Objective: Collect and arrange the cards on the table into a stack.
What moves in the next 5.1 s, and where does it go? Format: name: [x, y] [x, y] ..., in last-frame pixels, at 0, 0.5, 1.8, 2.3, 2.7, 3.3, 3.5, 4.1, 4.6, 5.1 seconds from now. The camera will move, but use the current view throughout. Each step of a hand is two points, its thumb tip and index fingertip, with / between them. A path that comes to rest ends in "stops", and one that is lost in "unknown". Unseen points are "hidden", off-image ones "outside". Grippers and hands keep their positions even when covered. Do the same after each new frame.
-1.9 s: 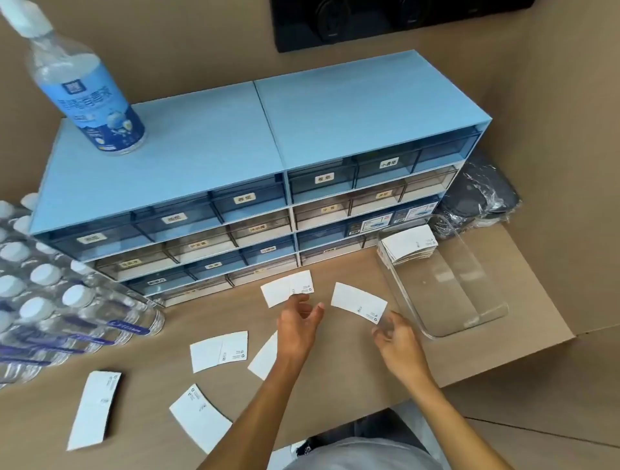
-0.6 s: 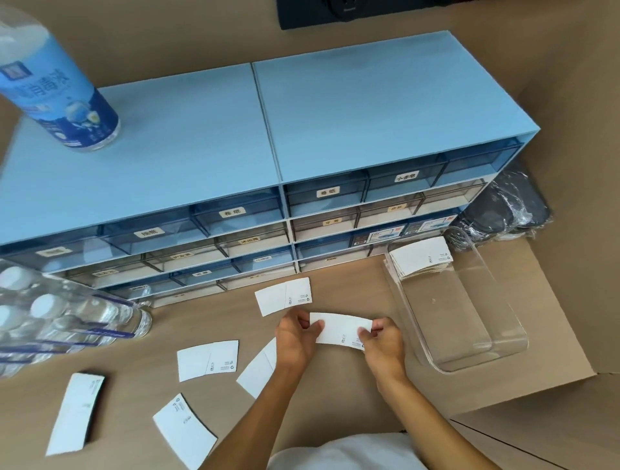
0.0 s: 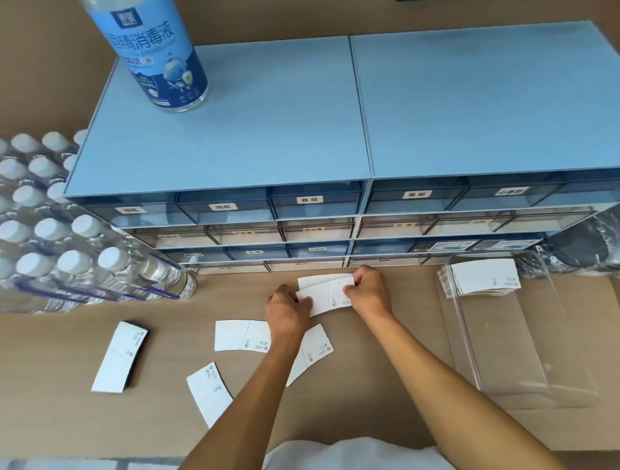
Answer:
white curved card: [326, 296] [325, 294] [301, 362] [281, 357] [256, 337] [251, 328] [252, 328] [237, 338] [186, 380] [197, 412]
left hand: [306, 298]/[300, 299] [306, 295]/[296, 293] [281, 371]/[270, 374] [262, 361]/[256, 370] [236, 331]/[226, 333] [227, 320]/[218, 319] [233, 320]/[222, 320] [218, 329]/[206, 334] [184, 400]/[185, 414] [220, 428]/[227, 430]
right hand: [352, 290]/[352, 288] [343, 293]/[345, 288] [316, 341]/[325, 330] [302, 346]/[311, 340] [273, 327]/[281, 332] [269, 318]/[281, 319] [268, 322]/[281, 320] [259, 332]/[261, 339] [195, 353]/[199, 347] [182, 395]/[184, 370]

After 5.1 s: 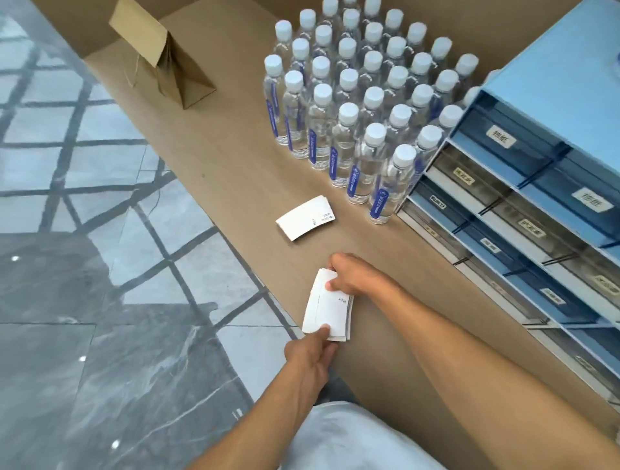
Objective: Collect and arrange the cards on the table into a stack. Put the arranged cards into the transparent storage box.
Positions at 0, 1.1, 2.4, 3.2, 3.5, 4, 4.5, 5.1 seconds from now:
white curved card: [327, 304] [451, 370] [421, 370] [419, 361] [421, 360] [420, 362] [422, 362] [396, 322]
left hand: [333, 331]/[328, 335] [428, 356]/[429, 344] [410, 341]/[414, 338] [408, 332]/[413, 334] [405, 329]/[415, 338] [404, 330]/[414, 340] [413, 336]/[416, 345] [380, 315]/[370, 309]
right hand: [326, 283]/[333, 268] [467, 390]/[476, 394] [455, 389]/[439, 375] [454, 379]/[436, 367] [456, 378]/[437, 365] [452, 378]/[434, 366] [454, 379]/[437, 370] [411, 331]/[420, 330]

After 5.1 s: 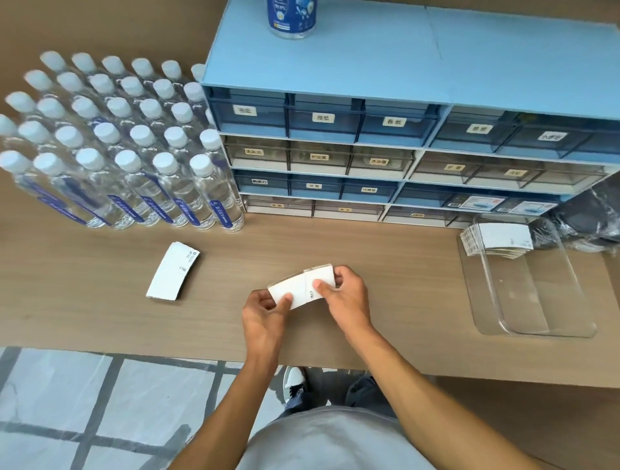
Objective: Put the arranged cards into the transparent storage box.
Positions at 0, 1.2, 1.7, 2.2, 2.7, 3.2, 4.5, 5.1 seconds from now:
white curved card: [302, 287] [166, 271] [174, 272] [285, 288] [376, 289] [374, 295] [371, 294] [370, 288]
stack of white curved cards: [173, 270] hidden [184, 282] [284, 270] hidden hidden hidden hidden
left hand: [288, 292]/[278, 294] [160, 286]/[156, 298] [166, 282]/[161, 291] [276, 299]/[268, 296] [357, 307]/[351, 288] [363, 308]/[353, 283] [350, 277]/[361, 278] [346, 271]/[360, 275]
right hand: [316, 283]/[322, 277] [171, 259]/[185, 246] [183, 266]/[192, 259] [300, 293]/[298, 275] [384, 306]/[392, 284] [376, 307]/[392, 284] [394, 282]/[385, 283] [397, 278]/[391, 267]

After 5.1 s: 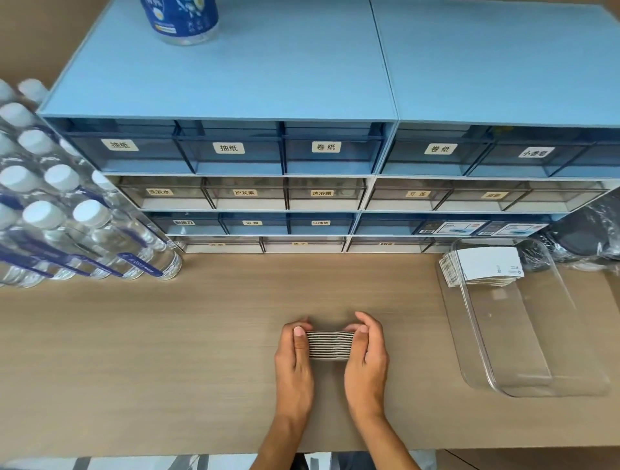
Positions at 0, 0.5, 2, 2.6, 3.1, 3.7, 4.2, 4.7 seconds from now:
white curved card: [329, 346] [329, 348] [323, 338] [319, 338] [319, 339] [323, 334] [371, 331] [511, 308]
left hand: [298, 326]/[316, 330] [301, 327]/[310, 309] [290, 316]/[305, 325] [327, 339]/[310, 321] [319, 358]/[311, 331] [324, 339]/[297, 310] [364, 341]/[359, 329] [510, 313]/[488, 306]
right hand: [362, 328]/[354, 315] [361, 324]/[363, 300] [356, 316]/[341, 312] [354, 321]/[341, 314] [354, 319]/[340, 313] [338, 332]/[338, 319] [387, 331]/[386, 323] [532, 310]/[520, 301]

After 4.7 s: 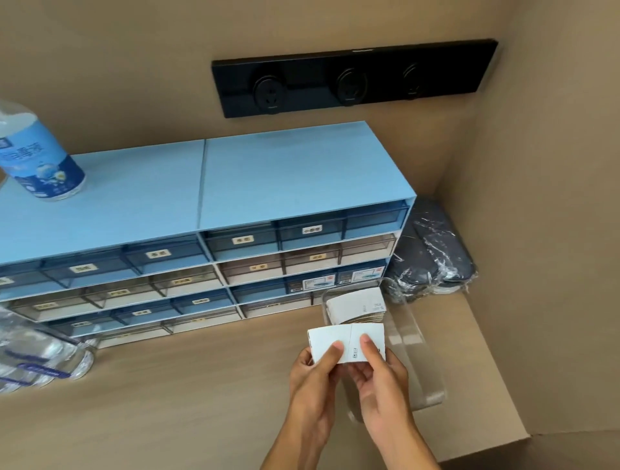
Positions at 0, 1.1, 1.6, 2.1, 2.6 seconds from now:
white curved card: [347, 343] [367, 334] stops
left hand: [340, 348]/[335, 344] [366, 333]/[370, 348] [363, 334]/[366, 351] [363, 336]/[366, 352] [365, 335]/[371, 348]
right hand: [359, 341]/[356, 335] [373, 335]/[361, 351] [368, 339]/[362, 354] [369, 339]/[366, 349] [379, 332]/[377, 344]

